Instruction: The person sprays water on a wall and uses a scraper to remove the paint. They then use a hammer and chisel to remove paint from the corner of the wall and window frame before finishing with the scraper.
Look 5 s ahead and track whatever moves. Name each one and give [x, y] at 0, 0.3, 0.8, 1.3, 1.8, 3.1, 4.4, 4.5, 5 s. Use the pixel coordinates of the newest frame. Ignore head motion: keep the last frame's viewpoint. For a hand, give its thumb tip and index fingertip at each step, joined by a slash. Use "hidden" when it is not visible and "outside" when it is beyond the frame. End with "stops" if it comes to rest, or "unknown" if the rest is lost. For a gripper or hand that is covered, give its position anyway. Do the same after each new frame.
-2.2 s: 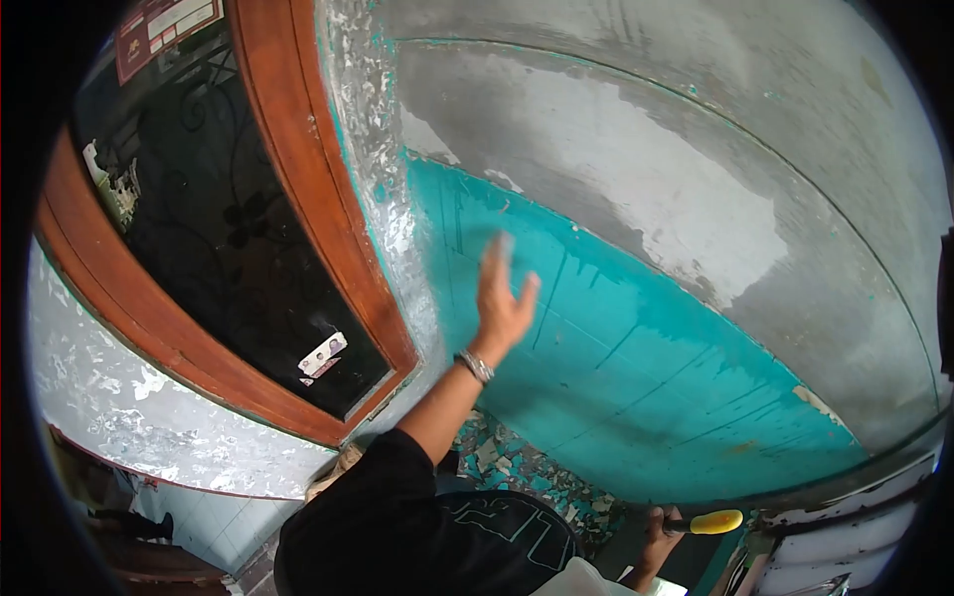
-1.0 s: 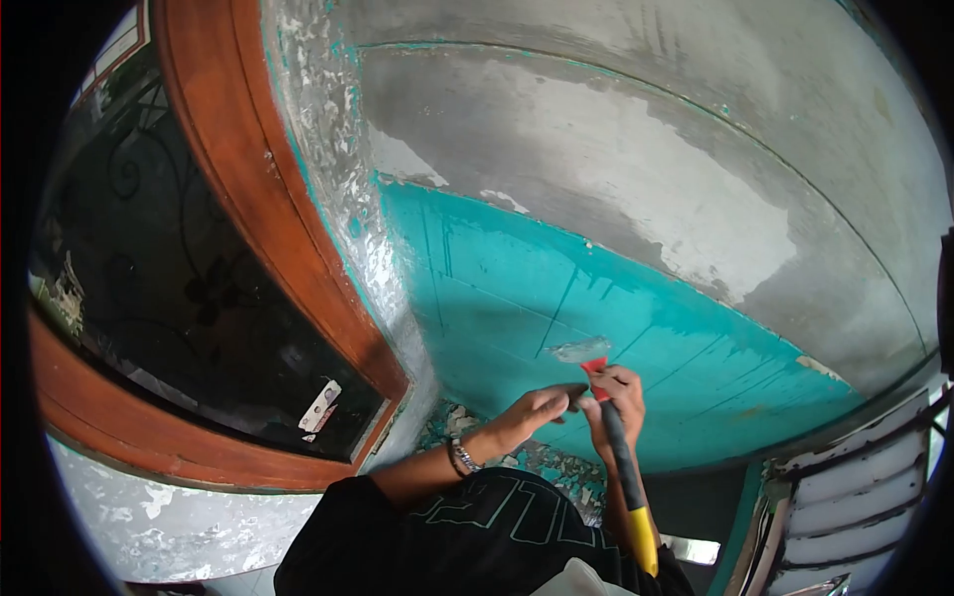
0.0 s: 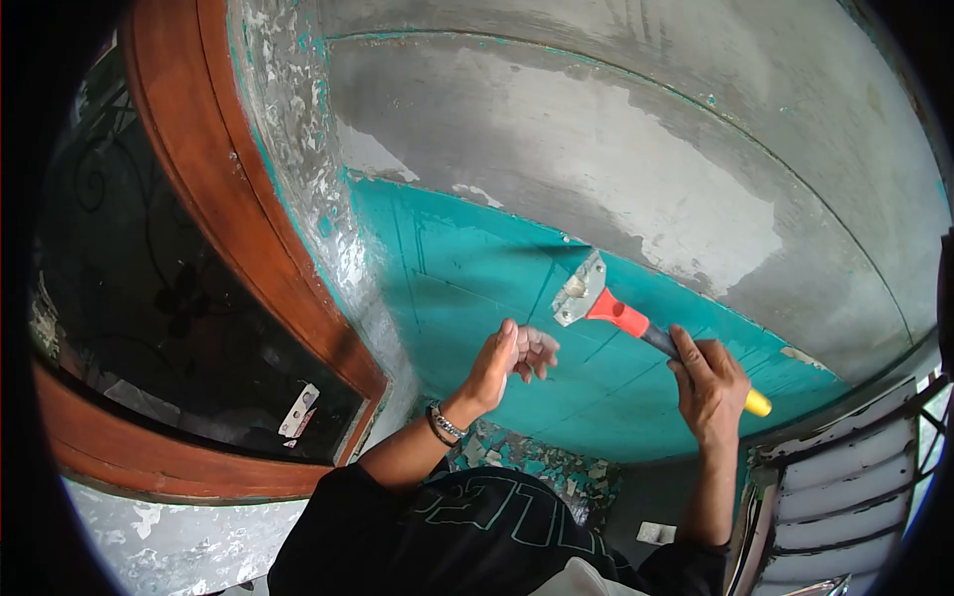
long paint scraper with red neck and yellow-tipped handle: [653, 335] [655, 316] [628, 296] [605, 282] [487, 233] [487, 242] [453, 223] [469, 227] [448, 220]
left hand: [513, 320]/[546, 335] [537, 319]/[564, 339] [536, 310]/[546, 331] [506, 297]/[519, 319] [391, 256]/[408, 272] [387, 245]/[421, 253] [371, 250]/[400, 263] [376, 249]/[403, 264] [363, 245]/[388, 260]
right hand: [671, 364]/[675, 326] [683, 339]/[676, 301] [667, 316]/[654, 282] [636, 302]/[623, 264] [528, 247]/[506, 216] [528, 266]/[515, 226] [495, 241]/[479, 202] [506, 245]/[492, 205] [487, 233]/[471, 196]

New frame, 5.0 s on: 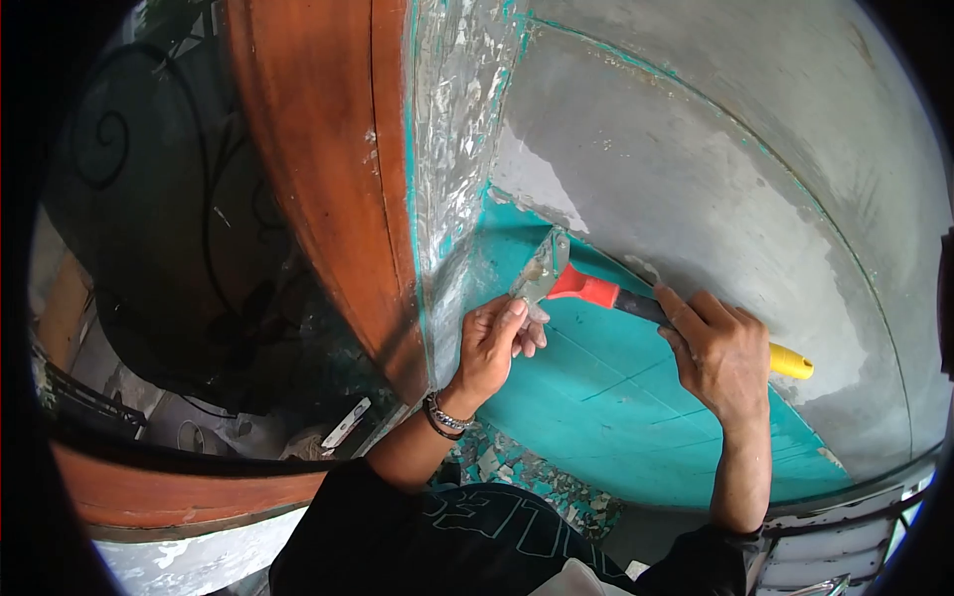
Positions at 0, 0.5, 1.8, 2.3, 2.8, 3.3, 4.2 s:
long paint scraper with red neck and yellow-tipped handle: [630, 302] [595, 273] [555, 263] [675, 450] [740, 438] [742, 406] [715, 372]
left hand: [515, 297]/[537, 318] [492, 288]/[516, 306] [438, 248]/[468, 263] [602, 312]/[586, 253] [628, 403]/[642, 370] [452, 487]/[443, 459] [414, 505]/[401, 482]
right hand: [666, 329]/[666, 288] [654, 293]/[637, 257] [592, 298]/[596, 265] [660, 462]/[662, 447] [737, 451]/[742, 434] [738, 421]/[750, 402] [712, 393]/[723, 376]

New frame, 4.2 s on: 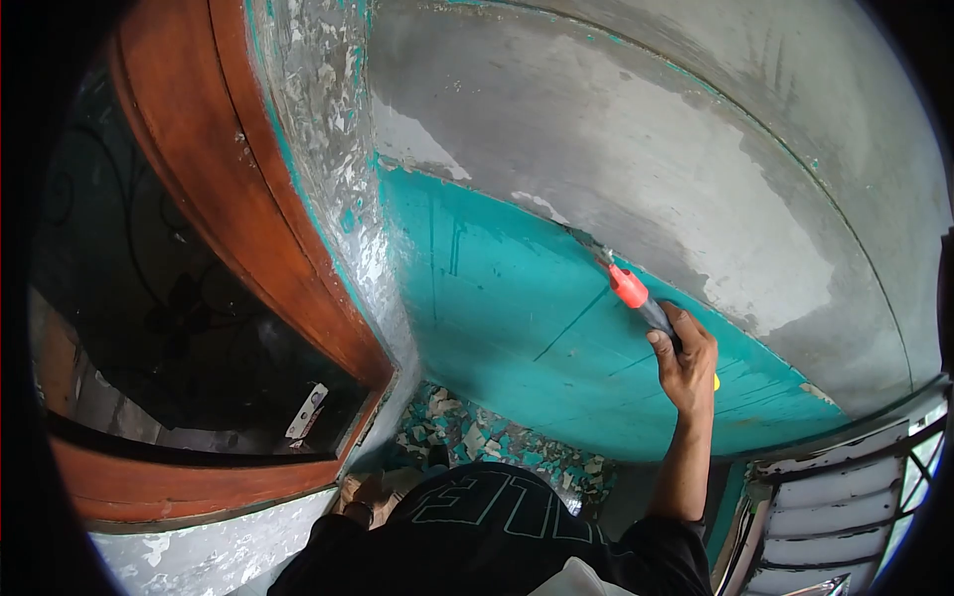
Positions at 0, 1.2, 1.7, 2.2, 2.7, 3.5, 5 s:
long paint scraper with red neck and yellow-tipped handle: [648, 307] [600, 271] [528, 336] [765, 400] [774, 388] [772, 370] [669, 420]
left hand: [394, 488]/[379, 467] [387, 490]/[373, 477] [394, 457]/[387, 441] [515, 315]/[507, 268] [536, 321]/[522, 256] [571, 318]/[509, 258] [660, 426]/[660, 408]
right hand: [648, 331]/[660, 310] [596, 293]/[612, 266] [548, 360]/[558, 333] [762, 413]/[767, 401] [772, 399]/[777, 385] [769, 387]/[777, 374] [678, 439]/[685, 415]

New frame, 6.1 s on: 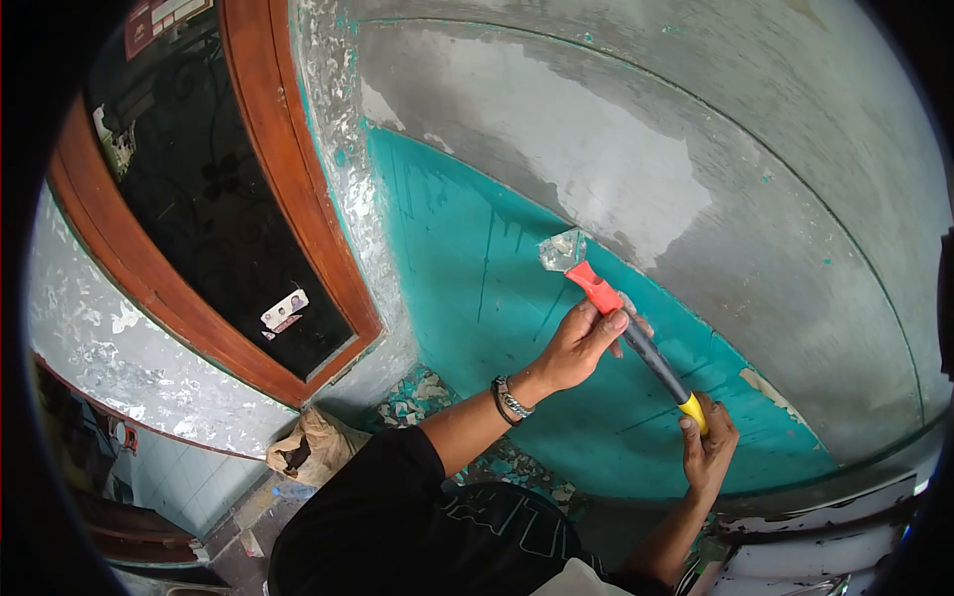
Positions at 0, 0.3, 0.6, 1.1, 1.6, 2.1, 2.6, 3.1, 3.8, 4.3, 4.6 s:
long paint scraper with red neck and yellow-tipped handle: [626, 325] [564, 266] [555, 260] [413, 172] [521, 310] [591, 395] [587, 401] [541, 323] [557, 297] [606, 317] [677, 393]
left hand: [620, 311]/[627, 311] [559, 255]/[575, 253] [543, 244]/[559, 246] [391, 153]/[416, 160] [412, 209]/[405, 175] [490, 339]/[505, 293] [561, 395]/[587, 355] [548, 337]/[556, 308] [552, 305]/[559, 283] [602, 325]/[614, 320] [673, 399]/[682, 395]
right hand: [681, 410]/[694, 390] [646, 362]/[660, 341] [630, 354]/[642, 335] [475, 245]/[490, 233] [503, 360]/[511, 360] [554, 436]/[556, 431] [567, 444]/[572, 434] [551, 399]/[569, 381] [617, 383]/[634, 356] [663, 415]/[684, 389] [709, 490]/[734, 467]

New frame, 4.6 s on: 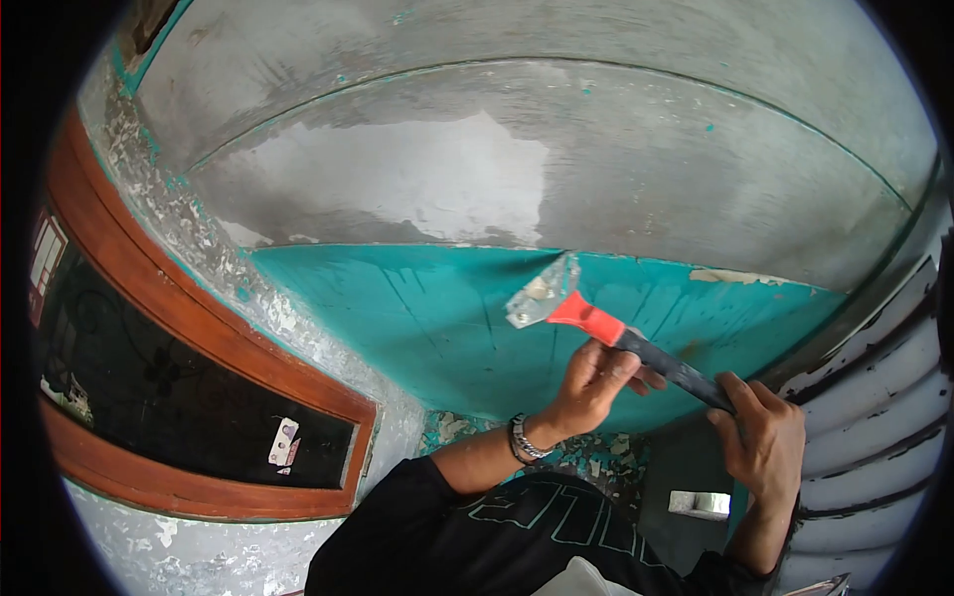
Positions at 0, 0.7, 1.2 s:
long paint scraper with red neck and yellow-tipped handle: [630, 343] [736, 358] [738, 335]
left hand: [628, 352]/[639, 339] [726, 348]/[738, 347] [722, 326]/[736, 320]
right hand: [715, 413]/[729, 379] [794, 406]/[815, 382] [798, 366]/[824, 345]

